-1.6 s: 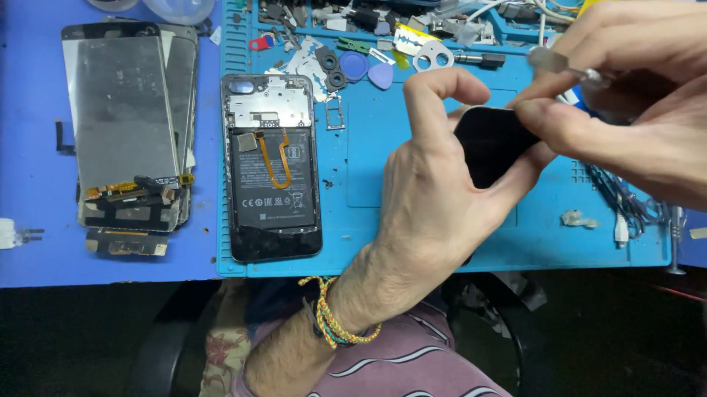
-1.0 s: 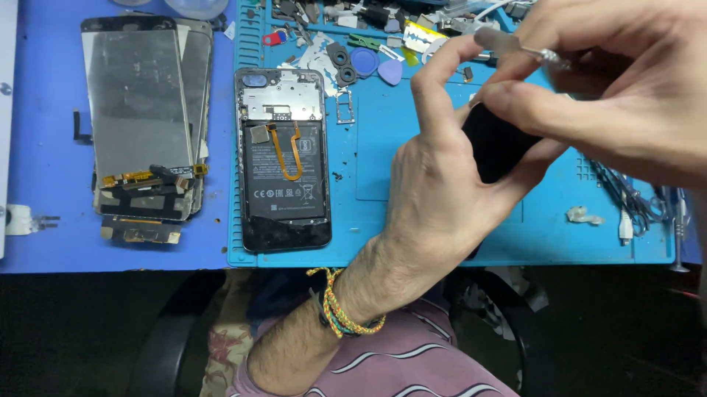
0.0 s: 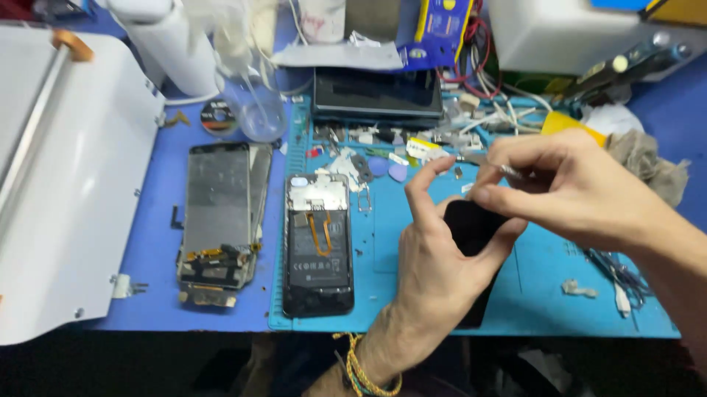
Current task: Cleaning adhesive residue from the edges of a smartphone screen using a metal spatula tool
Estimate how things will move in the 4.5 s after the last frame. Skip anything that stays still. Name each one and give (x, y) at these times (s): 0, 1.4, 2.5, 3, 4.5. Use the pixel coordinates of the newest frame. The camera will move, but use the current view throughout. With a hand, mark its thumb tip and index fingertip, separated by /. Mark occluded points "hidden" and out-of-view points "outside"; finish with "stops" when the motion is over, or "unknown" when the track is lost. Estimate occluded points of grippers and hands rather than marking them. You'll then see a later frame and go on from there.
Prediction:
black smartphone screen: (473, 243) (471, 245) (474, 245) (472, 244) (522, 234)
metal spatula tool: (519, 175) (514, 178) (500, 176) (528, 180) (578, 178)
left hand: (523, 227)/(450, 163) (519, 231)/(445, 166) (515, 232)/(446, 164) (519, 227)/(446, 163) (538, 259)/(489, 176)
right hand: (472, 194)/(480, 206) (473, 196)/(484, 206) (466, 194)/(471, 205) (483, 191)/(497, 206) (557, 183)/(565, 182)

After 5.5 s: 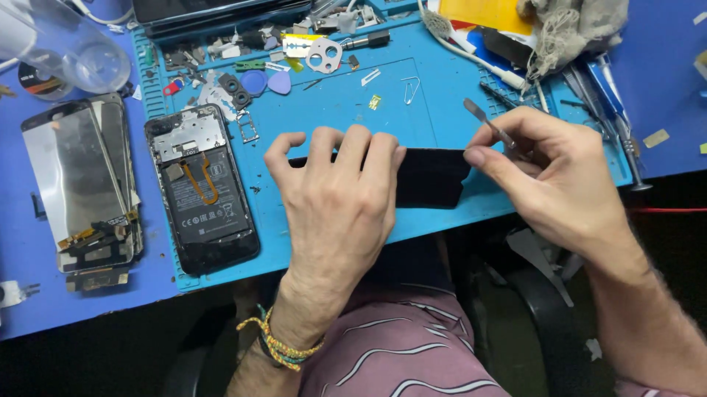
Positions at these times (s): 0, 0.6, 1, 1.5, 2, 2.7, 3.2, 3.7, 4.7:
black smartphone screen: (400, 180) (381, 194) (382, 206) (401, 206) (384, 207) (375, 206) (371, 207) (373, 207) (383, 202)
metal spatula tool: (517, 147) (509, 142) (512, 156) (512, 153) (511, 158) (504, 149) (486, 146) (491, 140) (524, 142)
left hand: (394, 138)/(380, 162) (453, 169)/(392, 179) (450, 178)/(398, 192) (351, 208)/(395, 187) (440, 188)/(398, 195) (458, 173)/(394, 188) (457, 170)/(393, 189) (456, 172)/(393, 189) (467, 174)/(399, 193)
right hand: (471, 152)/(477, 153) (467, 150)/(474, 150) (470, 158)/(473, 155) (469, 157)/(478, 151) (473, 162)/(482, 152) (467, 160)/(471, 162) (455, 163)/(463, 166) (456, 160)/(459, 163) (474, 160)/(483, 165)

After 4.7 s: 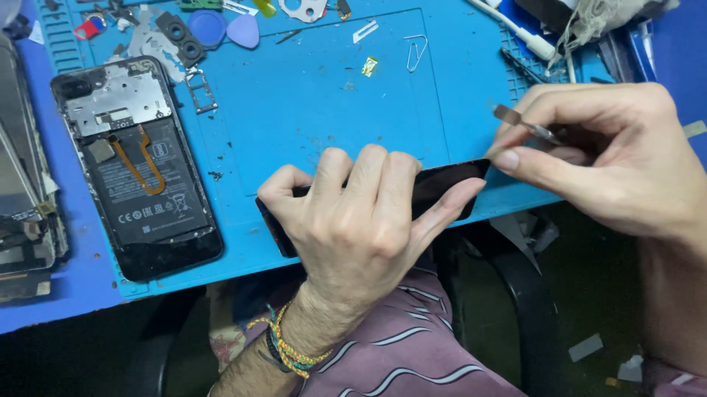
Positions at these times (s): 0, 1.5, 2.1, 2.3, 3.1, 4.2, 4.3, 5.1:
metal spatula tool: (555, 137) (518, 137) (517, 138) (526, 133) (528, 133) (538, 132) (532, 131) (519, 133)
right hand: (488, 155)/(498, 160) (469, 153)/(471, 158) (468, 153)/(474, 162) (465, 154)/(471, 158) (468, 151)/(474, 155) (480, 154)/(483, 157) (468, 157)/(472, 159) (465, 156)/(472, 161)

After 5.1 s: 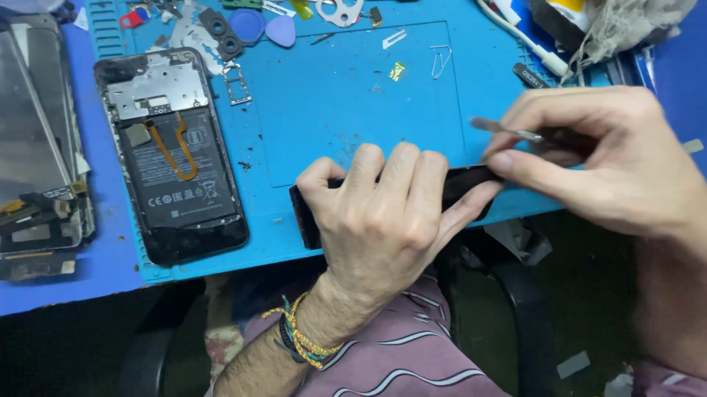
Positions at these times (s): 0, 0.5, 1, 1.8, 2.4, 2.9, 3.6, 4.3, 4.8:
black smartphone screen: (398, 206) (398, 205) (399, 206) (398, 206) (397, 210) (402, 214) (399, 221) (401, 214) (397, 208)
metal spatula tool: (541, 138) (593, 117) (597, 108) (570, 126) (522, 170) (596, 140) (567, 137) (542, 157) (542, 155)
left hand: (503, 180)/(423, 189) (506, 183)/(421, 194) (509, 185)/(423, 194) (507, 183)/(421, 195) (499, 183)/(429, 180) (513, 189)/(427, 202) (514, 192)/(424, 202) (485, 194)/(435, 148) (490, 190)/(393, 200)
right hand: (489, 157)/(494, 163) (527, 133)/(522, 135) (543, 105)/(546, 133) (519, 136)/(519, 141) (510, 152)/(487, 157) (536, 137)/(555, 150) (509, 162)/(503, 134) (489, 158)/(492, 161) (491, 161)/(491, 160)

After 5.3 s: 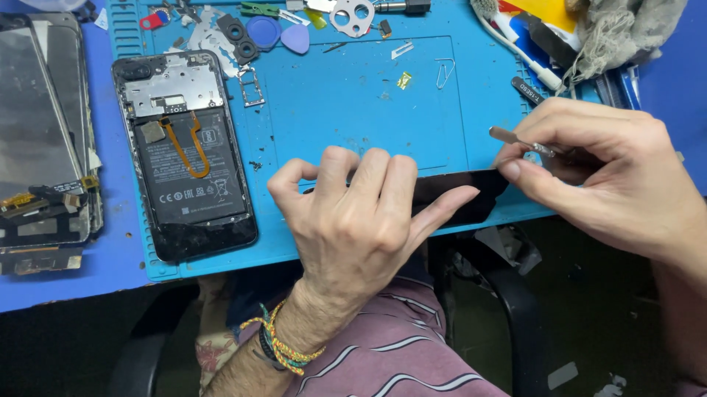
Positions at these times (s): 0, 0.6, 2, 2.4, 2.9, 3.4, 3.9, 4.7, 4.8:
metal spatula tool: (555, 153) (537, 146) (546, 140) (504, 144) (559, 142) (547, 141) (552, 140) (490, 144) (517, 142)
right hand: (506, 163)/(499, 161) (483, 166)/(486, 169) (487, 158)/(494, 169) (466, 162)/(473, 172) (499, 158)/(507, 167) (500, 162)/(502, 168) (494, 160)/(495, 168) (454, 163)/(461, 170) (467, 160)/(475, 173)

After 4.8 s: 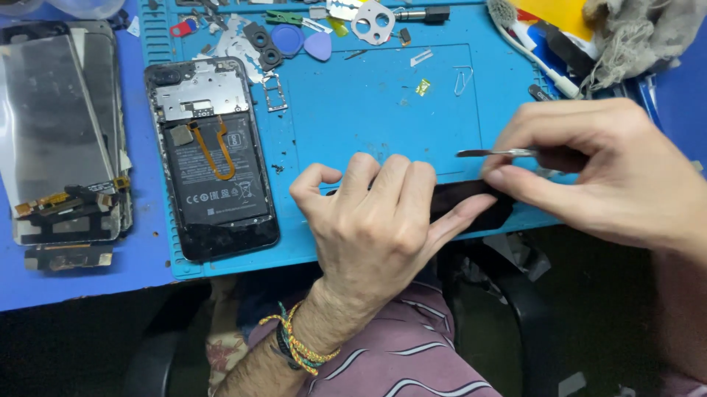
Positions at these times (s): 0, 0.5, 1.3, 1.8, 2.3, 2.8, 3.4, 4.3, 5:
metal spatula tool: (536, 152) (512, 152) (510, 145) (662, 143) (553, 89) (506, 96) (599, 59) (546, 116) (486, 170)
right hand: (485, 169)/(493, 181) (466, 175)/(471, 182) (473, 164)/(483, 169) (674, 139)/(600, 153) (522, 119)/(527, 104) (478, 131)/(494, 107) (559, 78)/(547, 68) (515, 142)/(491, 124) (475, 183)/(462, 172)

